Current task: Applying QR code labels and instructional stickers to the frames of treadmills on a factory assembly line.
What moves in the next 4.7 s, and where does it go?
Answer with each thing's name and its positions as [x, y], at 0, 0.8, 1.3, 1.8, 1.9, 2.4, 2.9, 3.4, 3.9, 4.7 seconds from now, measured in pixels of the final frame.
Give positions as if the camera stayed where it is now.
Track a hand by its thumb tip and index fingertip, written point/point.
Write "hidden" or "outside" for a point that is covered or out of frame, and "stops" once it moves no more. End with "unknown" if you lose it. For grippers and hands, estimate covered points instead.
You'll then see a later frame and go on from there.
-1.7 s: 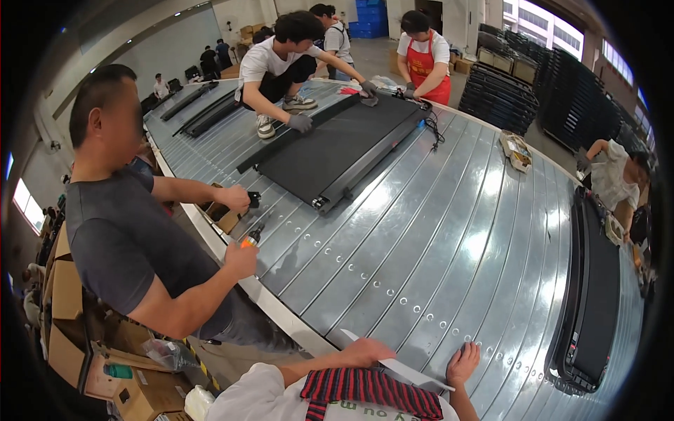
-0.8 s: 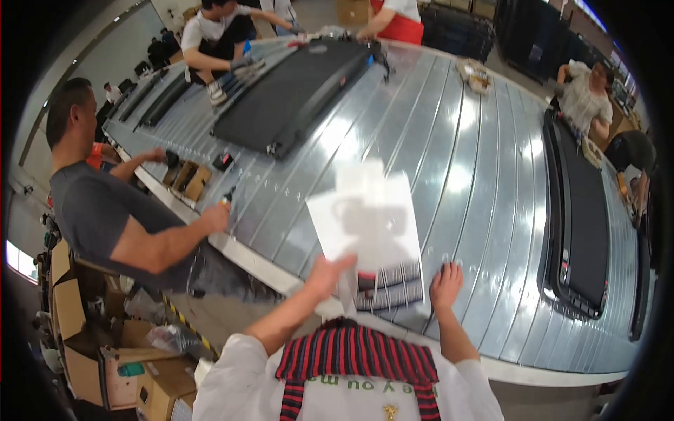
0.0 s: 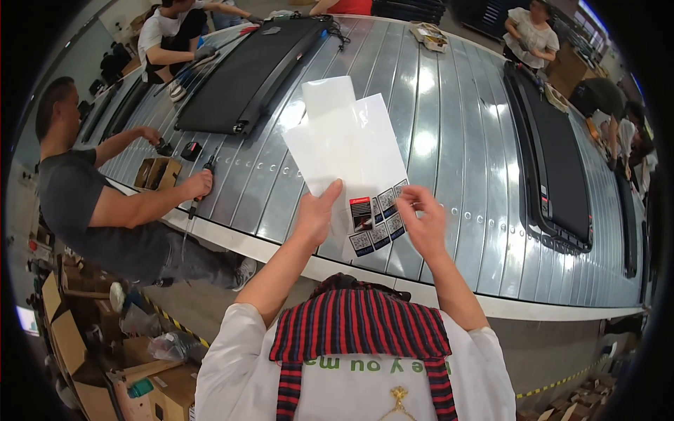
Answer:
white backing sheets with QR labels: [351, 168] [315, 146] [306, 145] [309, 139] [309, 140] [304, 145] [314, 152] [303, 155] [289, 183] [287, 203]
red and black instruction sticker: [361, 213] hidden hidden [308, 176] [305, 174] [301, 187] [360, 125] [339, 128] [318, 131] hidden
left hand: [340, 185]/[338, 179] [325, 171]/[333, 176] [319, 171]/[324, 177] [312, 160]/[316, 163] [309, 159]/[312, 162] [308, 173]/[310, 178] [285, 186]/[293, 178] [280, 194]/[286, 187] [273, 197]/[277, 193] [270, 218]/[279, 213]
right hand: [398, 203]/[404, 189] [338, 184]/[343, 182] [331, 183]/[333, 182] [305, 188]/[305, 181] [302, 195]/[302, 186] [302, 180]/[297, 175] [343, 182]/[362, 148] [323, 168]/[333, 147] [314, 177]/[329, 140] [301, 197]/[311, 180]

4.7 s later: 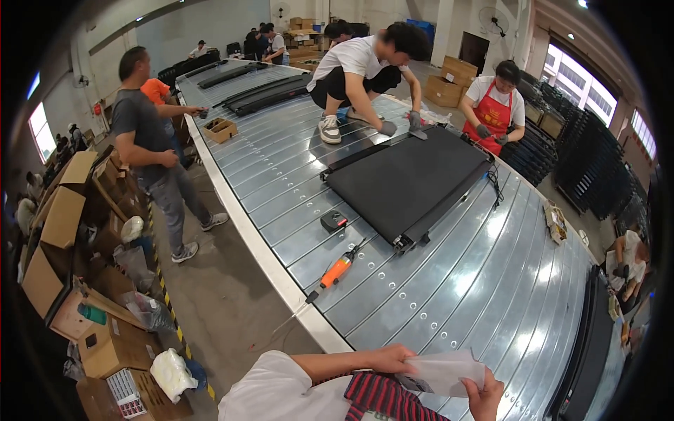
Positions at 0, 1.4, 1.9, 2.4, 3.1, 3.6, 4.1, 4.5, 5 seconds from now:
white backing sheets with QR labels: [442, 373] [421, 378] [395, 361] [433, 397] [464, 419] [461, 410] outside outside outside
red and black instruction sticker: hidden [445, 363] [419, 342] [458, 382] [487, 399] [479, 393] [457, 408] outside outside
left hand: [414, 372]/[418, 367] [392, 368]/[402, 367] [366, 350]/[377, 349] [404, 387]/[413, 385] [437, 414]/[447, 411] [436, 408]/[439, 404] outside/[417, 417] outside outside
right hand: [467, 382]/[477, 370] [441, 390]/[451, 370] [415, 375]/[425, 353] [454, 409]/[464, 390] outside/[491, 406] [473, 415]/[483, 401] outside/[462, 416] outside outside

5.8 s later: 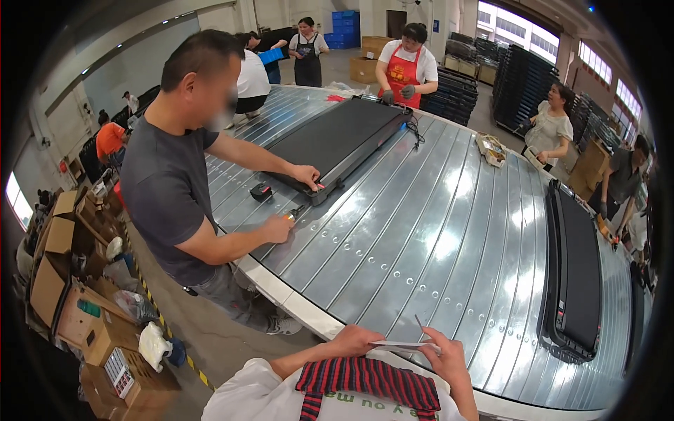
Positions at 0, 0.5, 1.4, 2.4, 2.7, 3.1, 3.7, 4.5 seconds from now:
white backing sheets with QR labels: [403, 344] [383, 333] [374, 320] [339, 317] [338, 317] [382, 355] [382, 375] [373, 398]
red and black instruction sticker: [419, 322] [399, 309] [381, 296] [364, 291] [382, 291] [414, 311] [398, 327] [377, 360]
left hand: [375, 344]/[385, 341] [358, 332]/[366, 329] [343, 316]/[355, 314] [314, 313]/[321, 309] [303, 316]/[313, 309] [344, 359]/[352, 353] [341, 385]/[347, 377] [334, 400]/[337, 389]
right hand: [422, 349]/[425, 330] [403, 337]/[404, 317] [386, 324]/[388, 303] [370, 322]/[367, 297] [385, 320]/[385, 296] [428, 340]/[420, 318] [406, 350]/[406, 333] [386, 385]/[383, 368]

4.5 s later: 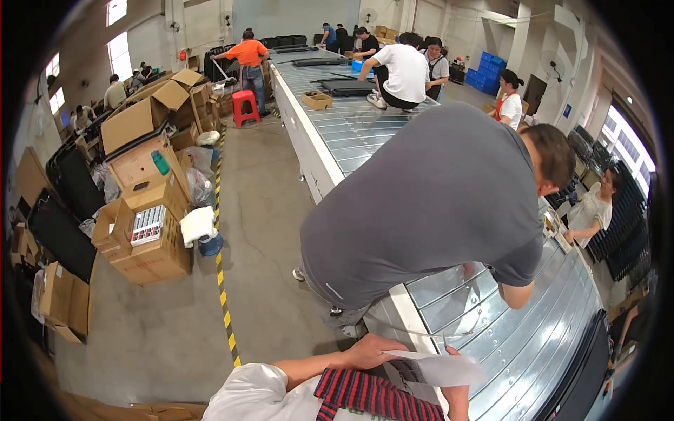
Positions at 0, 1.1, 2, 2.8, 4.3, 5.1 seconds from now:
white backing sheets with QR labels: [432, 369] [510, 393] [488, 389] [481, 378] [480, 367] [440, 308]
red and black instruction sticker: [445, 342] [514, 365] [526, 370] [511, 353] [493, 325] [447, 267]
left hand: [398, 357]/[406, 348] [484, 383]/[494, 377] [481, 365]/[485, 363] [470, 355]/[478, 351] [466, 341]/[477, 343] [422, 282]/[433, 283]
right hand: [438, 367]/[445, 351] [500, 389]/[513, 374] [508, 391]/[523, 377] [492, 373]/[510, 360] [483, 344]/[493, 332] [442, 280]/[448, 274]

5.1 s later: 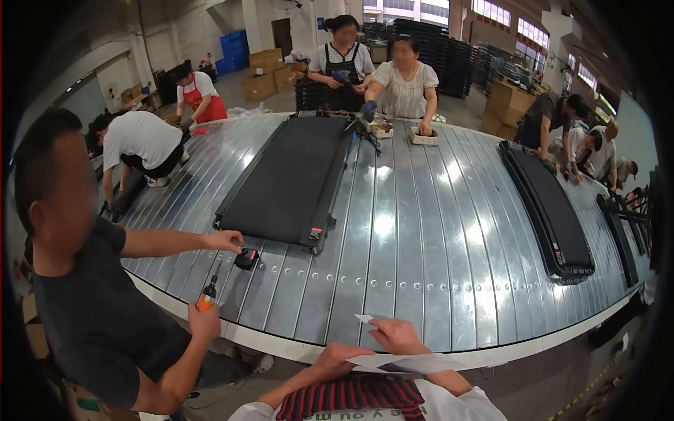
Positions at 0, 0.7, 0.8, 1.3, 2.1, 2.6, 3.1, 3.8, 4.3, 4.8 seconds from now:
white backing sheets with QR labels: [402, 363] [391, 358] [375, 340] [299, 295] [303, 254] stops
red and black instruction sticker: [364, 319] [402, 312] [392, 304] [374, 281] [322, 224] [323, 227] [323, 226] [324, 224] stops
left hand: [362, 361]/[372, 353] [354, 350]/[365, 343] [338, 336]/[347, 330] [289, 288]/[296, 287] [300, 244]/[301, 243] stops
right hand: [373, 334]/[373, 324] [397, 317]/[401, 311] [398, 312]/[401, 307] [381, 286]/[382, 288] [330, 225]/[333, 228] stops

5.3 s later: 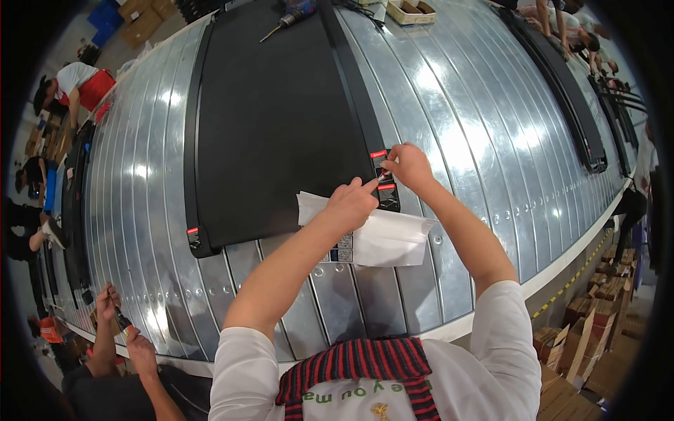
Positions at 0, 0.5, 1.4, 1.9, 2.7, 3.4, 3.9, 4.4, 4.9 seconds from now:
white backing sheets with QR labels: [369, 234] [364, 237] [359, 334] [366, 296] [338, 305] [280, 345] [213, 322] [258, 327] [251, 373]
red and black instruction sticker: [381, 165] [379, 171] [382, 183] stops
left hand: [362, 218]/[365, 211] [361, 219]/[361, 215] [347, 325]/[342, 317] unknown
right hand: [385, 163]/[398, 154] [371, 153]/[393, 150] [359, 322]/[365, 311] [389, 285]/[390, 270] [360, 292]/[368, 276] [286, 356]/[268, 350] [261, 341]/[258, 321] [296, 343]/[294, 333] [283, 377]/[281, 371]

